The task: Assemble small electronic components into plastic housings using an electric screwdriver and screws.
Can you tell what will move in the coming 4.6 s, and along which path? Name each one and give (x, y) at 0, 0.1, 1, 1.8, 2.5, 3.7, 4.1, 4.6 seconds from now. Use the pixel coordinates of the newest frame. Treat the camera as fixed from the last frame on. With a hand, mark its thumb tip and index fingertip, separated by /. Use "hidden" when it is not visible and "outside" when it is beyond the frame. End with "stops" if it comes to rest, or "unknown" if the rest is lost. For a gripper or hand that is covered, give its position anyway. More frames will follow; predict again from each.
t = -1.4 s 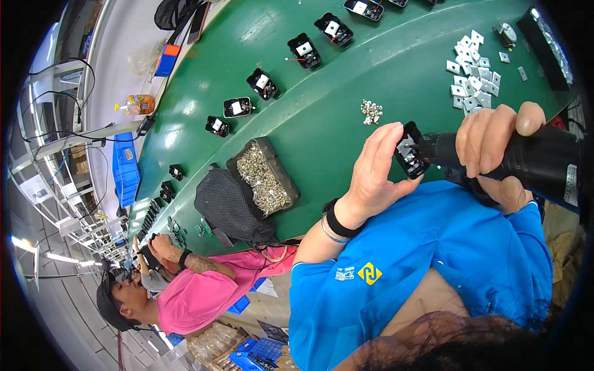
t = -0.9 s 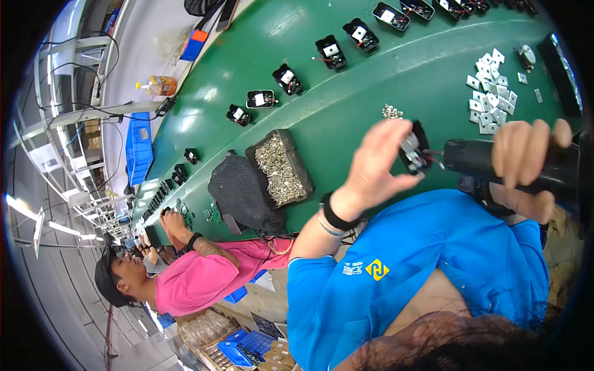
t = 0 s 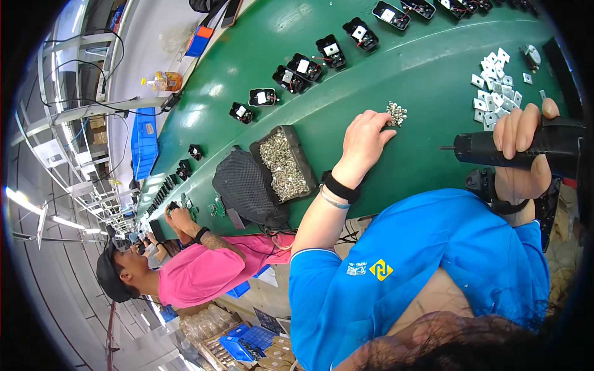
black electric screwdriver: (520, 149) (520, 151) (513, 140) (515, 141) (514, 129) (524, 144) (515, 156) (510, 155)
black plastic housing with metal plate: (330, 52) (330, 52) (330, 52) (330, 52) (330, 52) (395, 124) (426, 148) (430, 150)
small silver screw: hidden hidden (419, 136) (422, 135) (424, 142) (432, 141) (427, 144) (425, 144)
left hand: (392, 132)/(389, 122) (389, 130)/(387, 123) (409, 131)/(417, 130) (414, 131)/(421, 129) (424, 147)/(422, 124) (406, 152)/(377, 96) (433, 174)/(413, 116) (434, 173)/(421, 121)
right hand: (543, 171)/(543, 99) (542, 174)/(544, 101) (544, 169)/(547, 83) (544, 174)/(546, 88) (544, 143)/(533, 70) (566, 181)/(561, 92) (549, 202)/(560, 106) (539, 206)/(553, 109)

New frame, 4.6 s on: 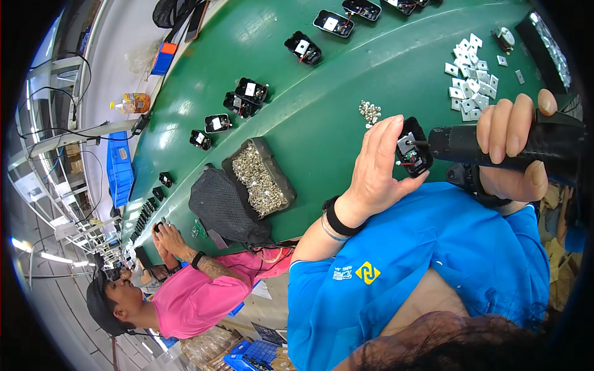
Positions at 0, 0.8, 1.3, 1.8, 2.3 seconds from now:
black electric screwdriver: (503, 145) (502, 158) (518, 139) (515, 133) (513, 139)
black plastic housing with metal plate: (413, 147) (413, 152) (307, 89) (272, 73) (272, 73)
left hand: (417, 168)/(400, 117) (417, 171)/(408, 121) (322, 100)/(294, 69) (343, 117)/(338, 104) (365, 130)/(364, 126)
right hand: (538, 194)/(544, 91) (502, 216)/(535, 143) unknown

